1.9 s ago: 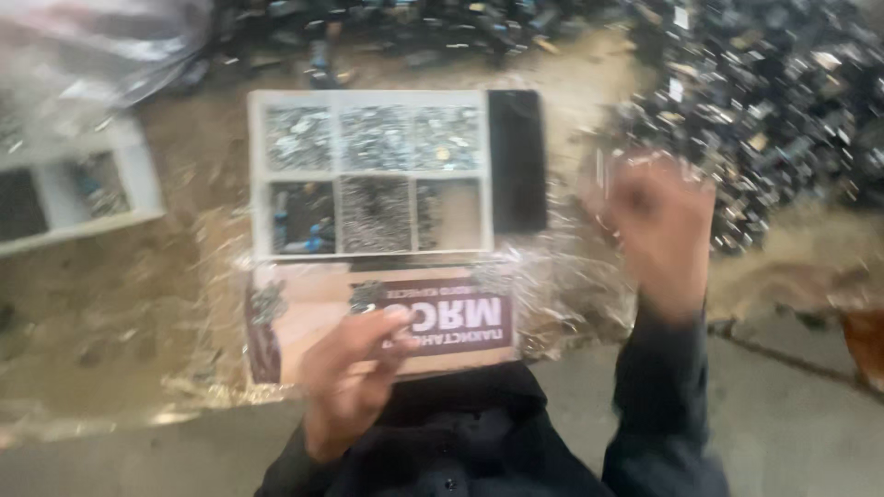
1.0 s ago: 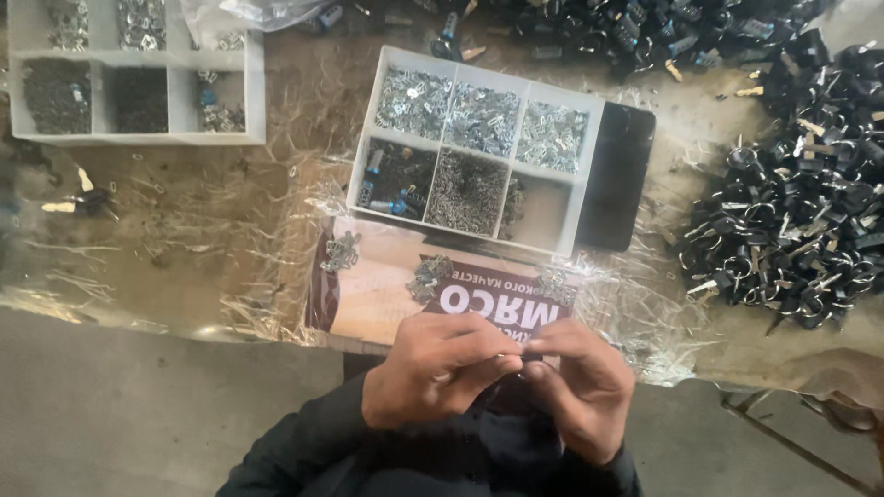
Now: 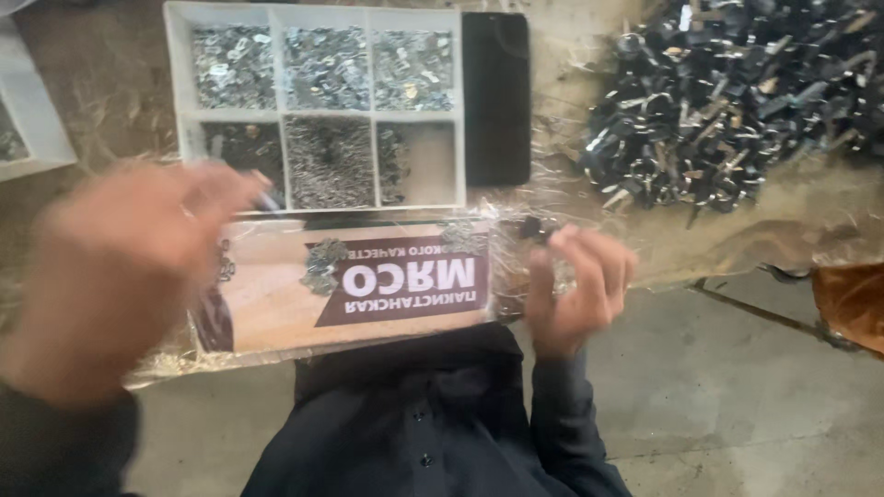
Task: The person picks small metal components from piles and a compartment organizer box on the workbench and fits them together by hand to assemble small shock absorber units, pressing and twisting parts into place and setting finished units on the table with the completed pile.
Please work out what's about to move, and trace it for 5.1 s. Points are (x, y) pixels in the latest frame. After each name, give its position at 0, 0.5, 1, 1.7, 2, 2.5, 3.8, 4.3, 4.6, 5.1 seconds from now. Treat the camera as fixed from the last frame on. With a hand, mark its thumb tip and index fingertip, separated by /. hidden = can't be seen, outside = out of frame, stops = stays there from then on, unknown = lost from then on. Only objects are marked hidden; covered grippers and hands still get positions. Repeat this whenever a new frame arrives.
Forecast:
small slotted metal cylinder with blue tip: (267, 199) (399, 272) (324, 174) (333, 173) (332, 175) (321, 177) stops
left hand: (218, 216)/(244, 196) (388, 298)/(375, 245) (335, 206)/(308, 142) (335, 197)/(297, 148) (335, 196)/(294, 149) (337, 200)/(295, 156) (339, 203)/(297, 159) (333, 196)/(297, 154) stops
right hand: (536, 243)/(558, 237) (414, 277)/(424, 264) (345, 162)/(340, 133) (356, 171)/(358, 166) (357, 171)/(355, 167) (367, 167)/(368, 173) (387, 172)/(377, 155) (378, 189)/(370, 172) (376, 183)/(369, 164) (366, 186)/(360, 161)

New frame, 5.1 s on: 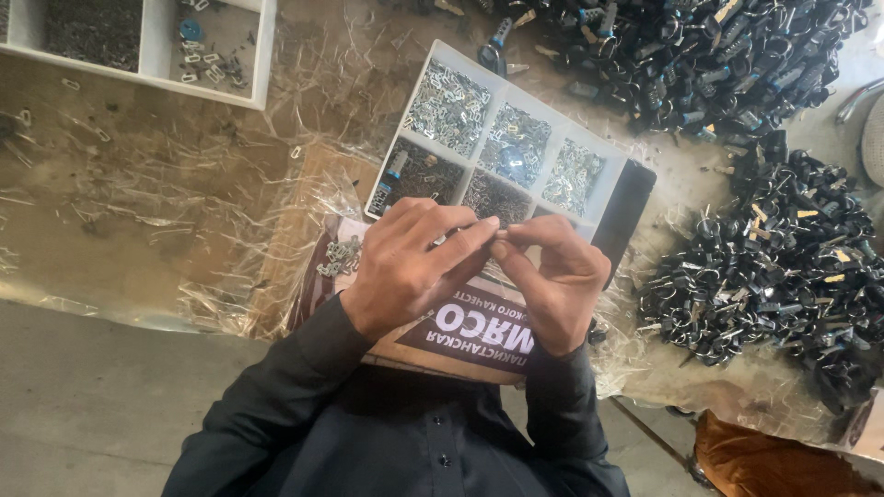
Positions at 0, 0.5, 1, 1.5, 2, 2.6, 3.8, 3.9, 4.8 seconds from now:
small slotted metal cylinder with blue tip: (492, 242) (492, 241) (488, 242) (490, 245) (489, 242) (490, 243) (489, 245) (489, 245) (478, 225)
left hand: (482, 252)/(494, 219) (478, 252)/(494, 218) (488, 257)/(492, 221) (484, 256)/(494, 222) (487, 256)/(493, 219) (485, 255)/(497, 221) (484, 257)/(492, 220) (486, 257)/(493, 220) (475, 242)/(478, 199)
right hand: (499, 252)/(510, 234) (497, 249)/(517, 220) (502, 254)/(520, 224) (502, 251)/(520, 227) (502, 250)/(520, 223) (503, 254)/(522, 230) (511, 253)/(523, 238) (509, 251)/(525, 238) (489, 221)/(498, 206)

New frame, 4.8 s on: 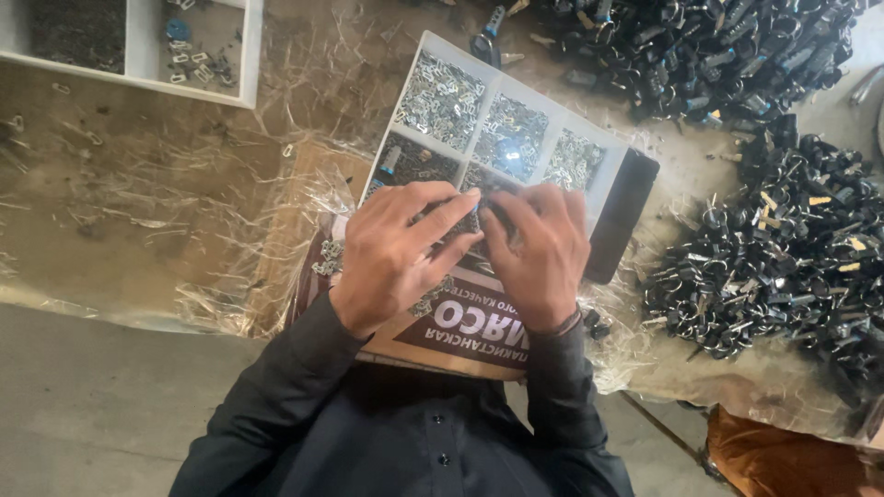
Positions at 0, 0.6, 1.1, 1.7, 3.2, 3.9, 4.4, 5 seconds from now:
small slotted metal cylinder with blue tip: (474, 218) (476, 220) (477, 229) (468, 250) (450, 392) (484, 411) (484, 407) (342, 373)
left hand: (472, 236)/(473, 192) (472, 240)/(478, 193) (476, 249)/(474, 206) (472, 270)/(470, 226) (449, 414)/(457, 369) (470, 429)/(493, 389) (472, 423)/(488, 388) (352, 396)/(325, 356)
right hand: (487, 214)/(496, 199) (485, 209)/(490, 203) (494, 230)/(491, 231) (495, 275)/(509, 244) (469, 384)/(513, 352) (507, 409)/(518, 409) (488, 395)/(495, 403) (356, 337)/(359, 292)

